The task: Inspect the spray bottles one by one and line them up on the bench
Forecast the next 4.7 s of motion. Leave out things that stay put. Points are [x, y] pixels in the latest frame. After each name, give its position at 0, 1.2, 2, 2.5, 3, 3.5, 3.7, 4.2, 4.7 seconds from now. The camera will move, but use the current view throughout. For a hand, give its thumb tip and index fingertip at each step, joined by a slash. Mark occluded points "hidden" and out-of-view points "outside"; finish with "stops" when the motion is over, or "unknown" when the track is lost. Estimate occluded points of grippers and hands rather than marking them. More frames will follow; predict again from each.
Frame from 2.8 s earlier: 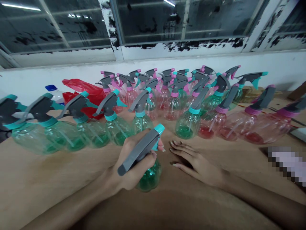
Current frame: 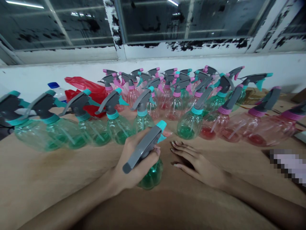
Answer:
green spray bottle with grey and teal trigger: [149, 160] [149, 159] [149, 159] [149, 159] [150, 159] [148, 163] [149, 160] [149, 160] [160, 147]
left hand: [159, 148]/[156, 152] [157, 145]/[158, 147] [158, 146]/[158, 148] [158, 146]/[157, 149] [159, 146]/[158, 147] [157, 151]/[164, 148] [158, 147]/[160, 148] [159, 145]/[156, 148] [166, 134]/[170, 131]

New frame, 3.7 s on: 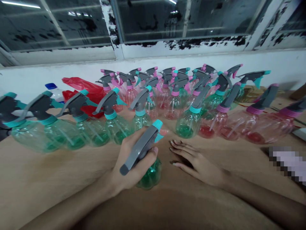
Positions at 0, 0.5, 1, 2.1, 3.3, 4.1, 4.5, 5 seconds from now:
green spray bottle with grey and teal trigger: [147, 160] [147, 160] [158, 147] [167, 117] stops
green spray bottle with grey and teal trigger: [192, 116] [192, 116] [192, 116] [192, 116] [195, 138] [156, 175] [155, 176] [154, 173]
left hand: [156, 147]/[157, 148] [157, 145]/[154, 148] [164, 133]/[167, 130] [169, 126]/[162, 104] [203, 155]/[208, 137] [184, 177]/[179, 138] [166, 165]/[180, 143] [165, 164]/[174, 151]
right hand: [176, 165]/[169, 150] [176, 166]/[169, 149] [177, 165]/[171, 145] [167, 130]/[173, 116] [219, 159]/[216, 138] [169, 217]/[151, 162] [168, 218]/[146, 153] [183, 164]/[176, 145]

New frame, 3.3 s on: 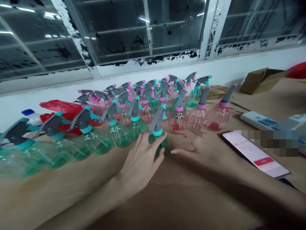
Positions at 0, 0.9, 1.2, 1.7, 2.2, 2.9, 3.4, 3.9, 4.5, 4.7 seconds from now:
green spray bottle with grey and teal trigger: [158, 137] [125, 173] [119, 173] [120, 171] [119, 173] [120, 167] [121, 168] [121, 169] [122, 169] [119, 171]
left hand: [162, 149]/[166, 135] [139, 167]/[136, 139] [127, 162]/[136, 143] [126, 162]/[135, 150] [128, 162]/[136, 150] [129, 156]/[136, 141] [130, 156]/[137, 140] [130, 155]/[136, 141] [129, 156]/[135, 141] [123, 159]/[133, 149]
right hand: [174, 150]/[175, 134] [137, 204]/[126, 165] [135, 205]/[118, 157] [159, 162]/[153, 147] stops

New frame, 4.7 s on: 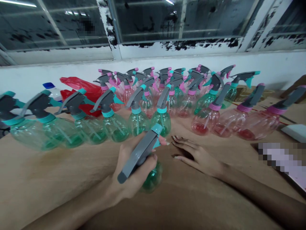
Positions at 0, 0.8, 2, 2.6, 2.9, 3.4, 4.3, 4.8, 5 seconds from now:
left hand: [152, 153]/[164, 144] [156, 151]/[162, 145] [158, 150]/[165, 136] [157, 152]/[163, 153] [157, 155]/[165, 153] [157, 149]/[163, 135] [157, 149]/[162, 137] [157, 150]/[162, 132] [156, 149]/[161, 134]

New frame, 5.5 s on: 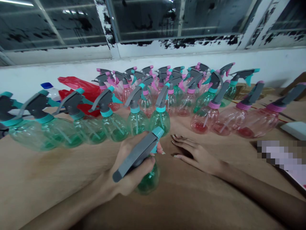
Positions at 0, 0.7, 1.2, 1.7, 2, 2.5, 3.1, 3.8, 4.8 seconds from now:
green spray bottle with grey and teal trigger: [144, 166] [146, 162] [146, 162] [146, 162] [146, 162] [146, 162] [144, 165] [182, 138] [186, 113]
left hand: [153, 157]/[161, 154] [153, 148]/[157, 149] [155, 149]/[158, 147] [155, 149]/[160, 144] [154, 148]/[157, 146] [155, 148]/[161, 141] [153, 153]/[162, 146] [191, 128]/[190, 124] [172, 163]/[180, 152]

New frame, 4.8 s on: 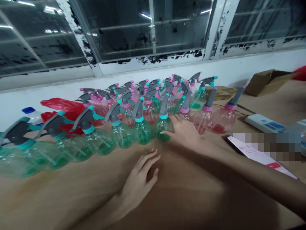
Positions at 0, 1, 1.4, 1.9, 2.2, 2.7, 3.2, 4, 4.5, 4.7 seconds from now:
pink spray bottle with grey and pink trigger: [184, 114] [184, 114] [182, 115] [184, 123] [180, 143] [145, 163] [129, 163] [124, 164] [124, 165] [122, 166]
left hand: [155, 169]/[161, 157] [161, 158]/[169, 156] [167, 159]/[176, 159] [171, 163]/[176, 164] [171, 158]/[165, 139] [154, 157]/[153, 139] [131, 155]/[137, 139] [131, 156]/[142, 140] [131, 157]/[140, 151] [130, 158]/[135, 158]
right hand: [162, 131]/[168, 119] [187, 121]/[188, 118] [180, 117]/[188, 106] [182, 126]/[190, 118] [178, 152]/[185, 141] [135, 184]/[144, 159] [135, 186]/[133, 156] [154, 173]/[147, 159] [155, 169]/[148, 161] [155, 170]/[148, 161]

